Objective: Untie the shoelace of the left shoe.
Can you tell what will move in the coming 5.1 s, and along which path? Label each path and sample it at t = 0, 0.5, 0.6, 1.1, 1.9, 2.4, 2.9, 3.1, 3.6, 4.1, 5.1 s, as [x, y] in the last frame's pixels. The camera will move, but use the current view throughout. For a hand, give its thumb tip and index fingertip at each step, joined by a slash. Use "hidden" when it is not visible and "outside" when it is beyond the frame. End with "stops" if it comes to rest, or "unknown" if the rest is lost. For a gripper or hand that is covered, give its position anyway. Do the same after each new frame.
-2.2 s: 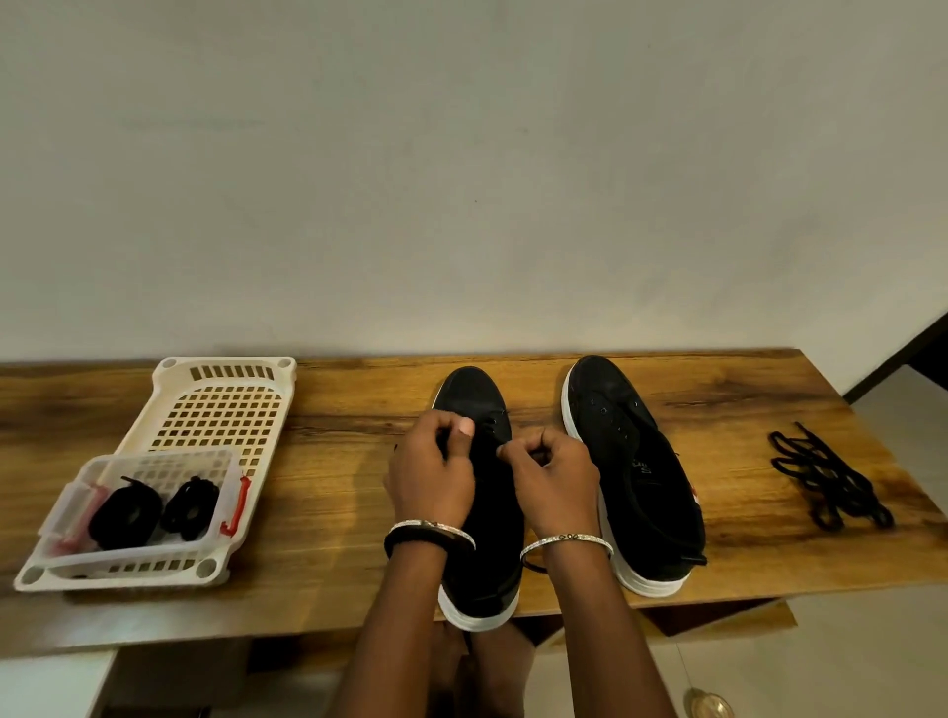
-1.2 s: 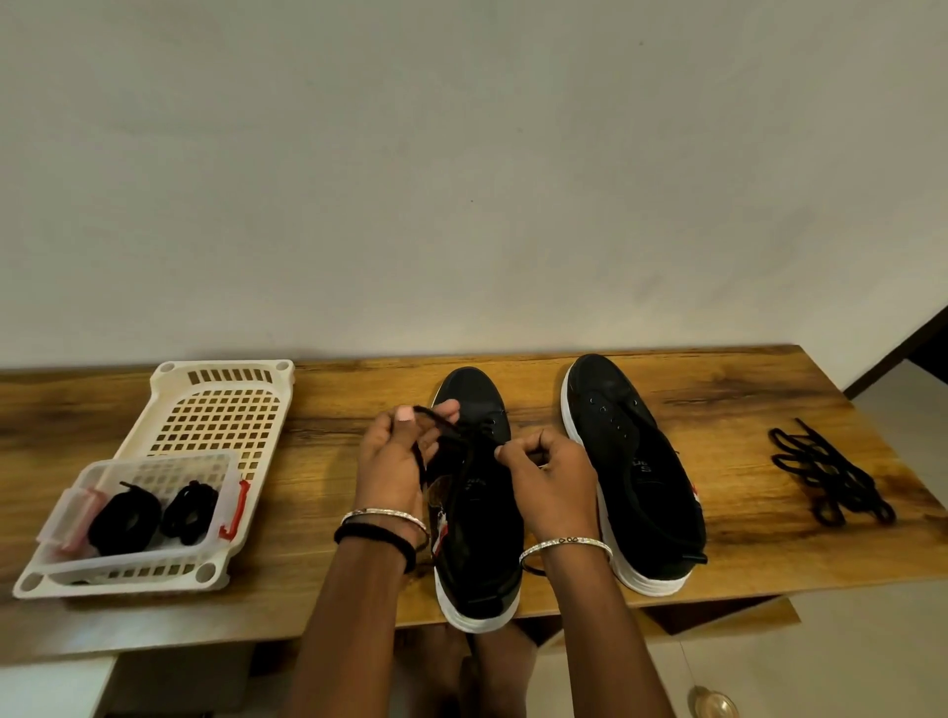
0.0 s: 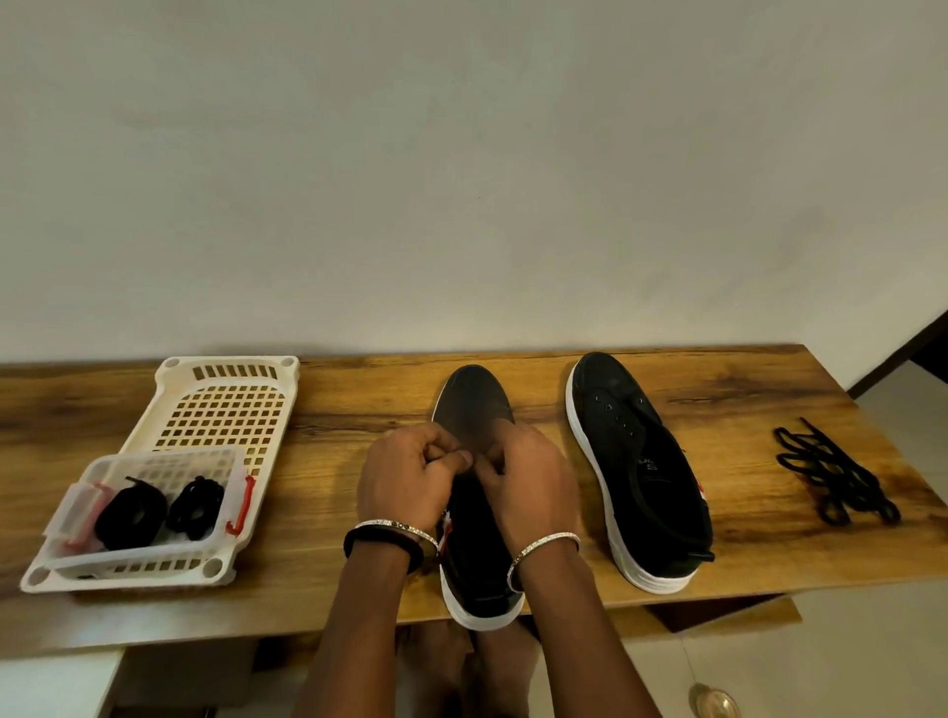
black shoelace: [476, 447] [493, 440] [490, 433] [485, 436] [472, 436] [493, 432] [493, 424] [494, 438] [470, 436] [483, 436] [478, 440]
right hand: [476, 442]/[475, 420] [511, 432]/[520, 436] [499, 428]/[517, 412] [506, 409]/[502, 413] [478, 435]/[476, 434] [488, 428]/[497, 405] [538, 406]/[531, 407] [527, 440]/[537, 440] [484, 425]/[485, 431] [480, 438]/[487, 416] [464, 458]/[483, 430]

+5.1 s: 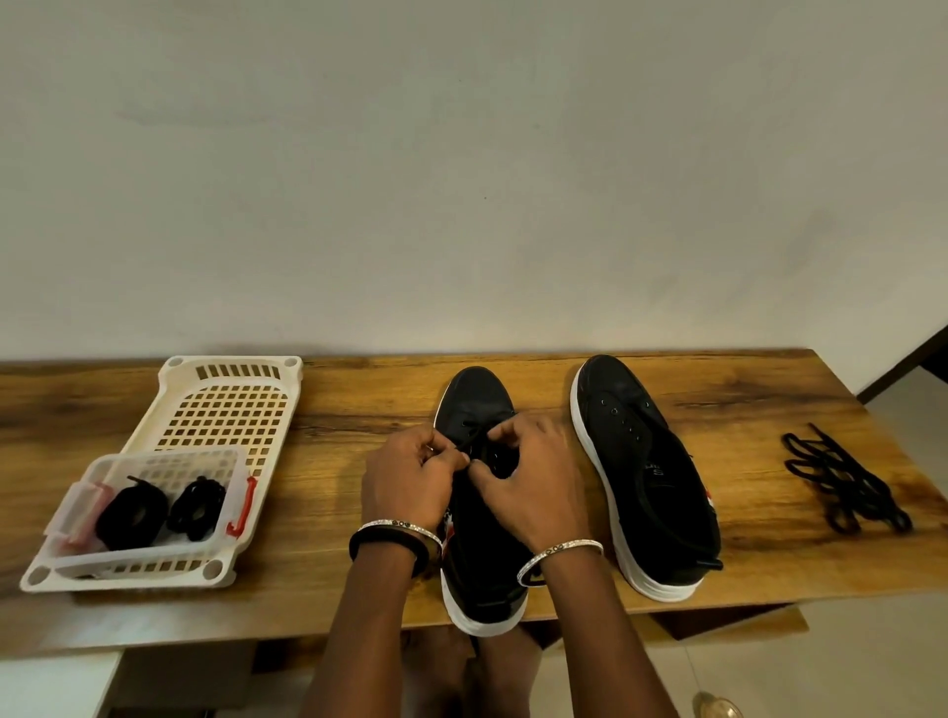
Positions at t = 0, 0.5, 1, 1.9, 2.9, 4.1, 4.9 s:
right hand: [468, 461]/[488, 433] [517, 452]/[510, 456] [479, 442]/[476, 428] [515, 436]/[531, 432] [500, 425]/[510, 407] [485, 438]/[493, 433] [484, 440]/[492, 438]

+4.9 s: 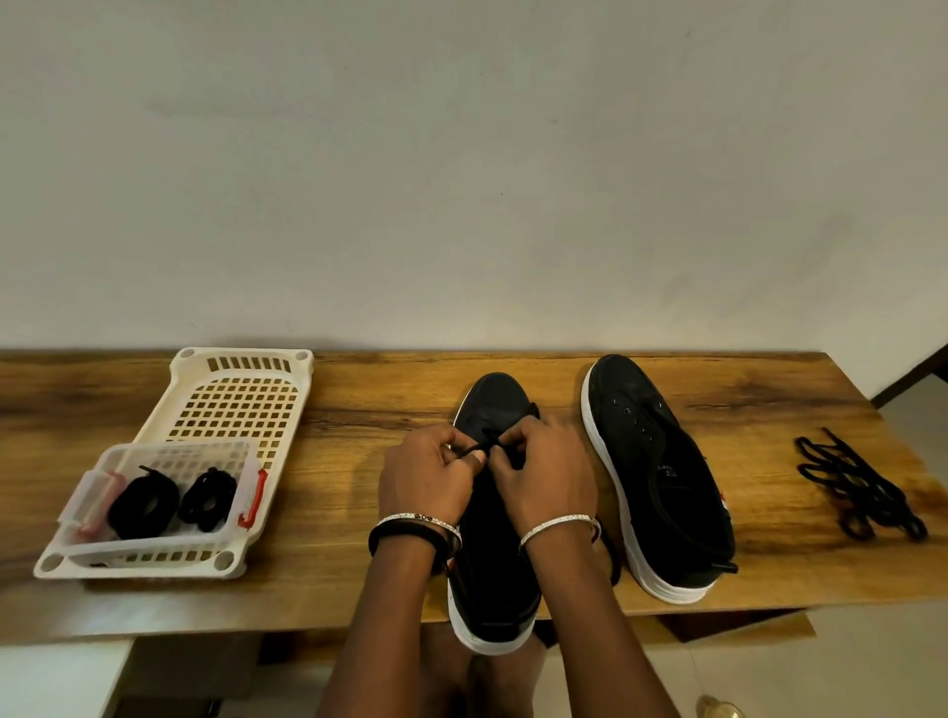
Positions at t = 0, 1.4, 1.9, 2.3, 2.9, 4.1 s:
black shoelace: [495, 440] [535, 442] [512, 441] [550, 430] [526, 433] [518, 434]
left hand: [482, 450]/[480, 450] [484, 450]/[478, 450] [484, 451]/[478, 451] [481, 450]/[487, 420] [497, 447]/[498, 426] [507, 441]/[509, 429]
right hand: [495, 438]/[502, 435] [581, 447]/[565, 453] [517, 429]/[519, 429] [542, 428]/[600, 405] [506, 480]/[523, 472] [535, 456]/[531, 466]

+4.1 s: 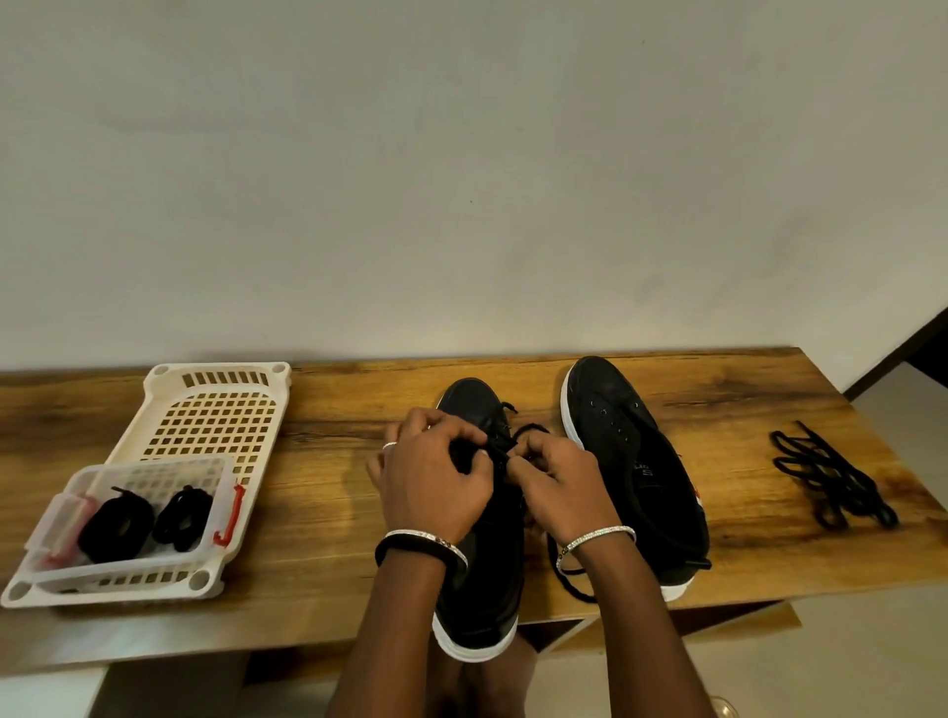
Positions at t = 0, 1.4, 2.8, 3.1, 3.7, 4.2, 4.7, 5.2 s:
black shoelace: [495, 440] [456, 436] [485, 443] [452, 439] [474, 449] [478, 458] [442, 448] [473, 458]
left hand: [484, 446]/[486, 434] [394, 414]/[406, 412] [482, 454]/[478, 441] [410, 416]/[415, 420] [480, 454]/[468, 440] [489, 451]/[486, 434] [416, 437]/[425, 447] [482, 453]/[478, 436]
right hand: [512, 460]/[508, 471] [506, 457]/[514, 473] [504, 456]/[510, 469] [505, 456]/[513, 471] [514, 451]/[499, 433] [520, 471]/[498, 459] [518, 466]/[510, 453] [515, 458]/[507, 453]

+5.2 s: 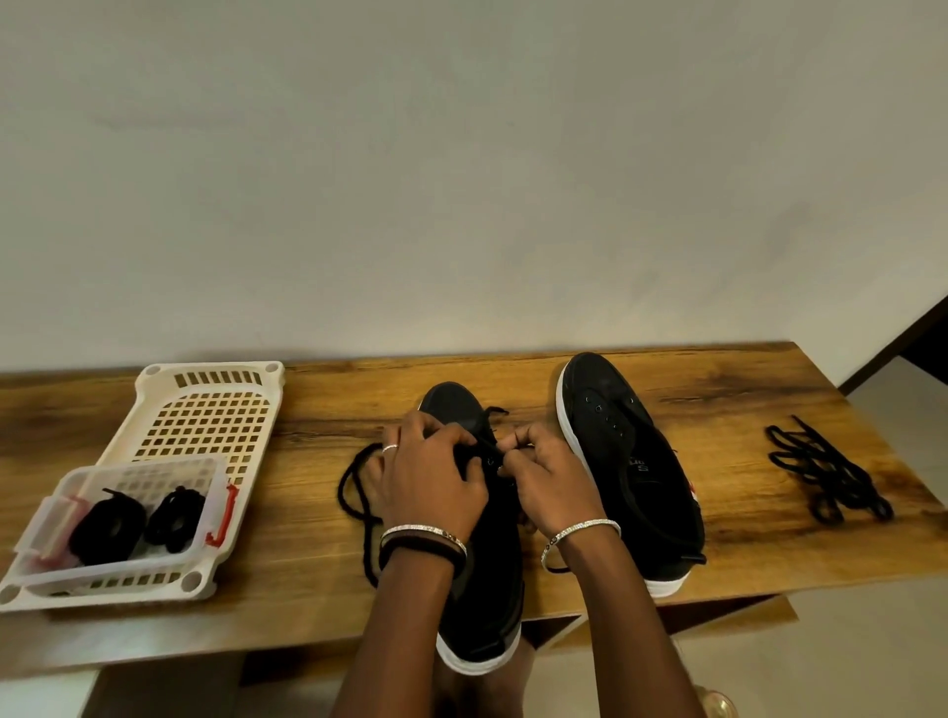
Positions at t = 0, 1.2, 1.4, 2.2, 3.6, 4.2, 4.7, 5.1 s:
black sneaker with white sole: [480, 530] [473, 528] [479, 528] [479, 529] [471, 527] [472, 529] [457, 531] [463, 528]
black shoelace: [468, 456] [461, 457] [469, 457] [469, 458] [429, 459] [435, 461] [448, 457] [471, 453]
left hand: [477, 450]/[473, 433] [480, 439]/[472, 441] [479, 444]/[471, 439] [480, 448]/[474, 436] [391, 405]/[405, 413] [469, 448]/[437, 445] [436, 456]/[436, 456] [434, 453]/[434, 453]
right hand: [510, 455]/[502, 450] [508, 451]/[498, 449] [509, 450]/[499, 450] [510, 446]/[499, 458] [513, 451]/[498, 457] [493, 428]/[486, 452] [449, 455]/[448, 427] [494, 429]/[491, 443]

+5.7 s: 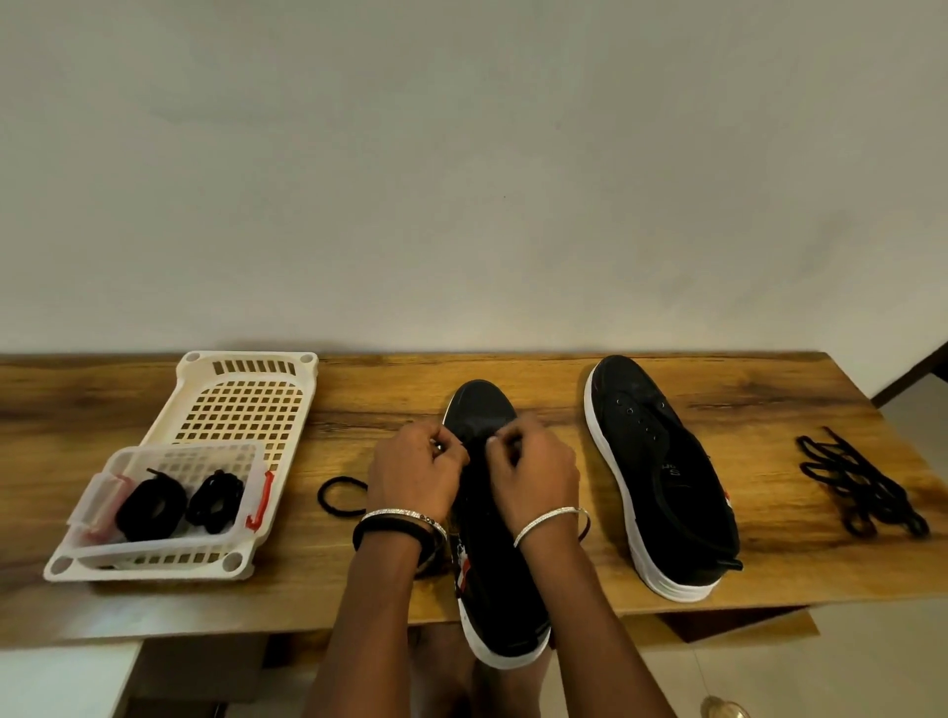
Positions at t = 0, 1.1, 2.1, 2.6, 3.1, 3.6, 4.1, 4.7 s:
black shoelace: [489, 449] [530, 436] [487, 453] [536, 440] [512, 436] [545, 420] [526, 427] [513, 443]
left hand: [458, 442]/[463, 449] [455, 449]/[455, 451] [456, 449]/[459, 451] [457, 451]/[458, 453] [458, 450]/[459, 453] [464, 448]/[464, 443] [491, 463]/[514, 438] [489, 463]/[510, 442]
right hand: [495, 431]/[497, 435] [538, 423]/[566, 399] [476, 450]/[471, 435] [571, 429]/[586, 423] [518, 421]/[517, 428] [542, 434]/[578, 394] [552, 418]/[552, 430] [521, 440]/[517, 431]

